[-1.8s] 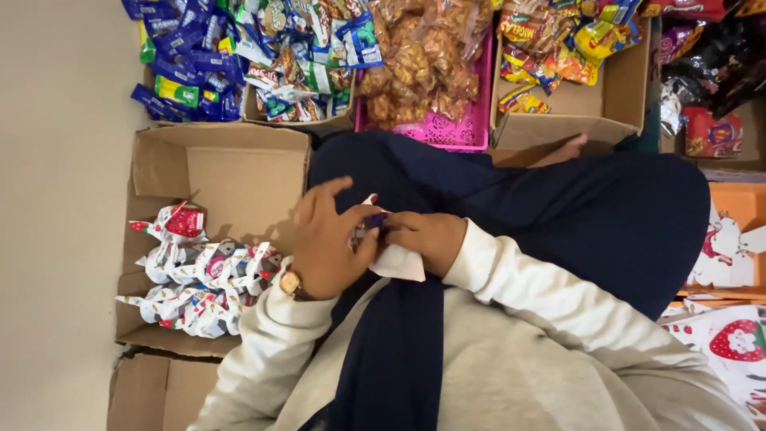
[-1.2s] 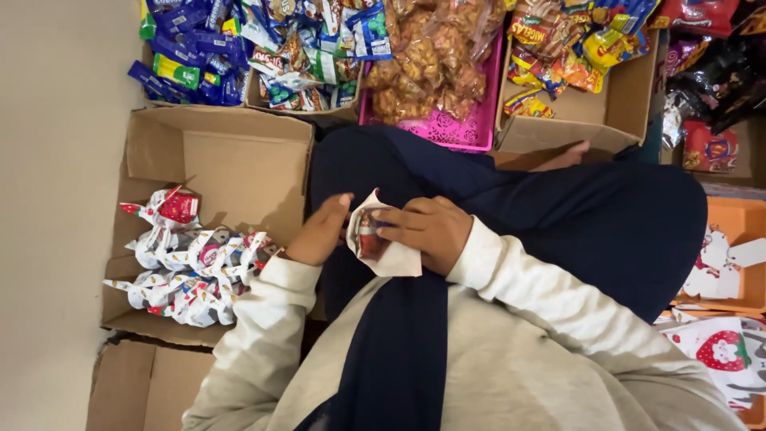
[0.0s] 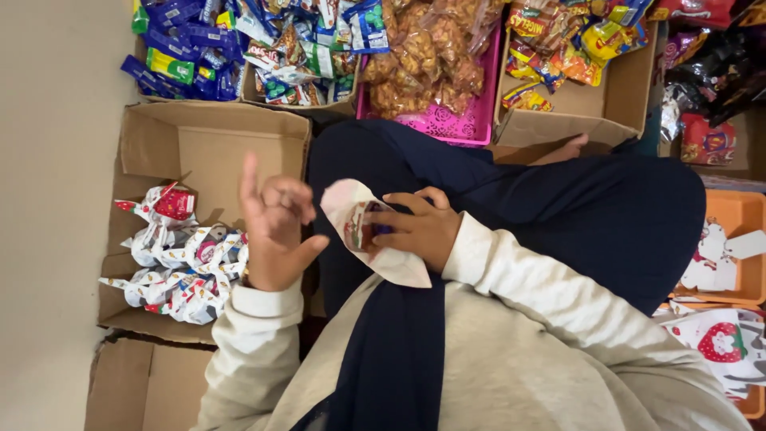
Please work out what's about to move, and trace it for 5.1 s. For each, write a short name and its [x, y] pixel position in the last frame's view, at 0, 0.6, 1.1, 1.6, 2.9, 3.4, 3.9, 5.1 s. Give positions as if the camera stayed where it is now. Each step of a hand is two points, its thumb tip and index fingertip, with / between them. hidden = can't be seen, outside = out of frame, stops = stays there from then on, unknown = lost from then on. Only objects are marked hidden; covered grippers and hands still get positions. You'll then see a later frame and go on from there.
white strawberry-print gift bag with snacks: [369, 232] [380, 228] [394, 222] [414, 229] [413, 235] [424, 224] [424, 223] [455, 230]
left hand: [333, 236]/[247, 156] [381, 252]/[374, 211] [415, 248]/[383, 199] [422, 254]/[405, 210] [337, 261]/[314, 250] [399, 255]/[356, 154] [400, 203]/[407, 201] [418, 216]/[439, 215]
right hand: [381, 247]/[374, 238] [436, 228]/[420, 228] [422, 210]/[419, 202] [419, 219]/[422, 191] [447, 193]/[431, 196] [464, 169]/[453, 180] [440, 200]/[441, 171] [573, 142]/[631, 91]

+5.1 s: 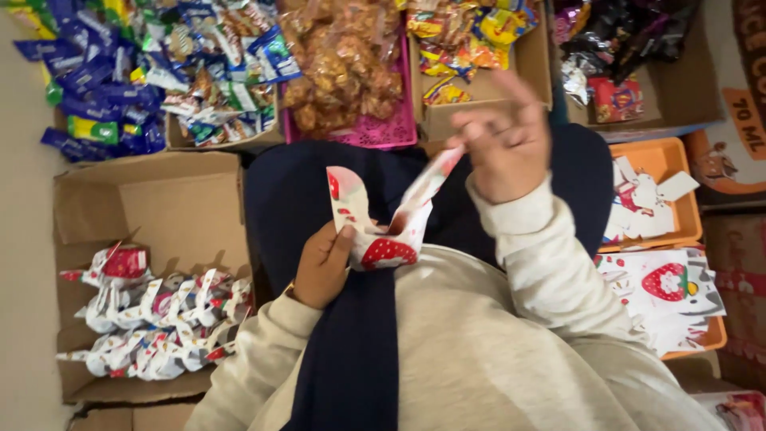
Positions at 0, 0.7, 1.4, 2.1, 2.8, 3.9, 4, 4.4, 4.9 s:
white strawberry-print gift bag with snacks: [385, 237] [383, 216] [395, 204] [397, 210] [404, 209] [412, 217] [411, 218] [420, 225] [420, 222]
small white printed gift tag: hidden hidden hidden [618, 183] [614, 178] [606, 148] [584, 150] [498, 181] [472, 192]
left hand: [349, 232]/[371, 226] [351, 216]/[367, 214] [368, 199]/[386, 200] [366, 205]/[378, 206] [375, 202]/[390, 197] [383, 211]/[403, 209] [381, 213]/[402, 209] [392, 217]/[404, 237] [390, 226]/[404, 227]
right hand: [466, 131]/[501, 75] [714, 186]/[717, 175] [573, 195]/[576, 193] [635, 182]/[637, 173] [612, 194]/[626, 172] [623, 145]/[635, 127] [618, 142]/[623, 122] [530, 188]/[523, 129] [504, 197]/[497, 160]

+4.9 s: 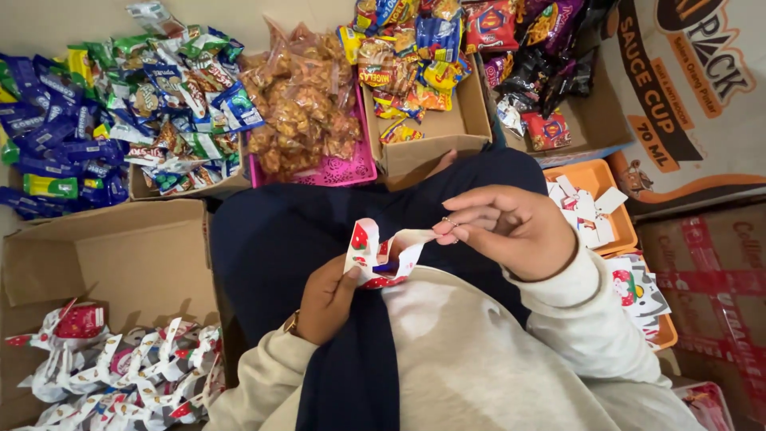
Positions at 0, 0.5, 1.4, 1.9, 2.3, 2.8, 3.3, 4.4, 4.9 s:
small white printed gift tag: [429, 232] [450, 227] [442, 235] [443, 234] [430, 246] [449, 252] [434, 238] [418, 252] [414, 269]
left hand: [355, 267]/[369, 267] [353, 266]/[364, 275] [350, 266]/[361, 283] [349, 267]/[358, 289] [348, 266]/[355, 290] [354, 261]/[370, 282] [343, 261]/[355, 288] [326, 251]/[357, 248] [330, 251]/[362, 247]
right hand: [458, 235]/[449, 202] [459, 237]/[458, 226] [456, 237]/[450, 229] [454, 241]/[454, 226] [441, 243]/[444, 199] [445, 235]/[448, 232] [422, 244]/[422, 237] [426, 256]/[417, 204] [395, 262]/[384, 219]

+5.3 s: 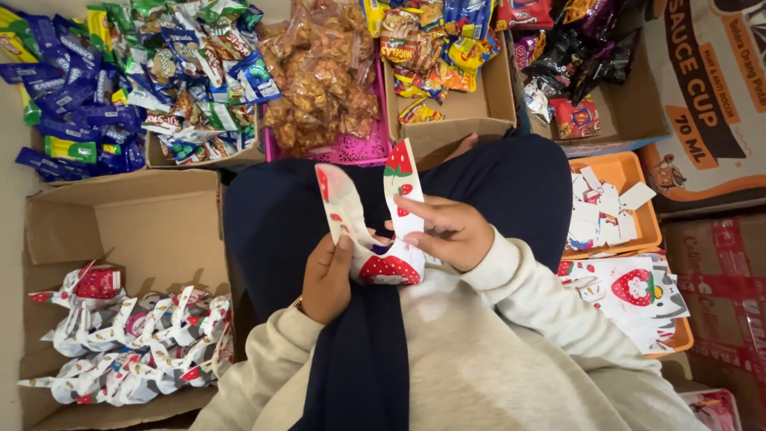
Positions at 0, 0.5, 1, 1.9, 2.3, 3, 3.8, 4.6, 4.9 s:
white strawberry-print gift bag with snacks: [383, 256] [381, 256] [384, 252] [404, 248] [400, 256] [391, 250] [379, 246] [393, 256] [411, 252]
left hand: [344, 236]/[372, 232] [357, 236]/[372, 234] [366, 245]/[372, 237] [387, 268]/[399, 264] [370, 254]/[390, 256] [370, 241]/[382, 200] [356, 211]/[356, 199] [393, 262]/[376, 184] [405, 252]/[419, 215]
right hand: [408, 245]/[400, 205] [391, 248]/[385, 214] [402, 232]/[393, 202] [397, 260]/[403, 252] [418, 234]/[408, 194] [405, 236]/[399, 233] [401, 257]/[386, 252] [405, 251]/[392, 241] [421, 237]/[428, 201]

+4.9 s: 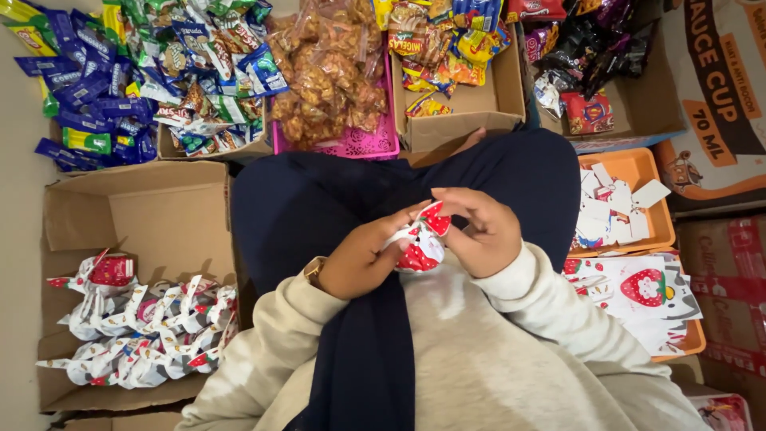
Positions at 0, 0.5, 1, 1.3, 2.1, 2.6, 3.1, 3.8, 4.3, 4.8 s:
white strawberry-print gift bag with snacks: [418, 245] [402, 244] [379, 234] [381, 240] [231, 254] [150, 281] [148, 281] [130, 266] stops
small white printed gift tag: hidden hidden [409, 248] [404, 243] [256, 239] [164, 265] [154, 261] [135, 251] stops
left hand: [412, 244]/[427, 207] [391, 227]/[403, 224] [363, 200]/[379, 198] [370, 212]/[384, 206] [212, 238]/[214, 224] [138, 272]/[138, 266] [138, 286]/[139, 276] [83, 271]/[57, 268] [238, 186]/[235, 184] [252, 161]/[251, 159]
right hand: [429, 230]/[438, 194] [425, 216]/[404, 181] [402, 245]/[404, 191] [392, 276]/[380, 201] [482, 188]/[476, 152] [505, 155]/[489, 146] [526, 142]/[515, 134] [531, 135]/[516, 114] [635, 134]/[630, 114] [741, 209]/[746, 197]

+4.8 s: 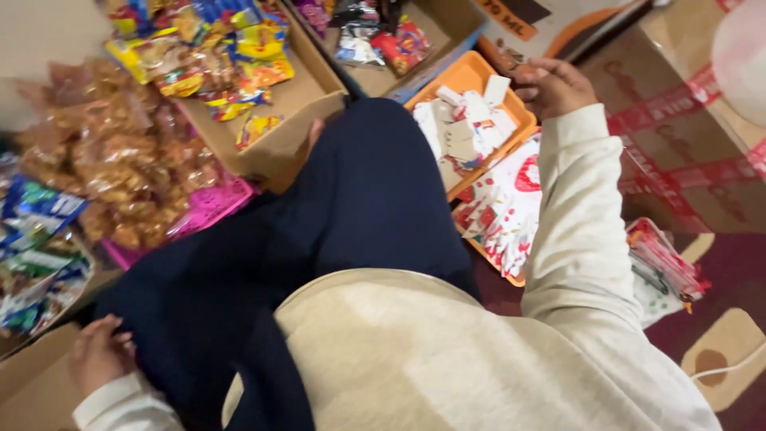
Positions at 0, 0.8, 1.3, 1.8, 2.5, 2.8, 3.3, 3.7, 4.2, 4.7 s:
flat white strawberry-print gift bag: [527, 177] [521, 169] [491, 94] [262, 282] [254, 283] [213, 313] [212, 314] [222, 307] [211, 330] [225, 315]
left hand: [103, 321]/[101, 320] [81, 306]/[83, 306] [122, 293]/[115, 301] [221, 254]/[244, 230] [229, 296]/[238, 290] [227, 287]/[158, 253] [234, 300]/[170, 260] [215, 316]/[189, 278] [188, 320]/[178, 304] [178, 326]/[187, 304]
right hand: [540, 75]/[537, 62] [530, 167]/[544, 164] [513, 109]/[517, 84] [298, 285]/[282, 310] [309, 243]/[295, 175] [272, 274]/[255, 246] [200, 327]/[204, 310] [232, 275]/[244, 265] [228, 366]/[244, 351] [241, 314]/[235, 288]

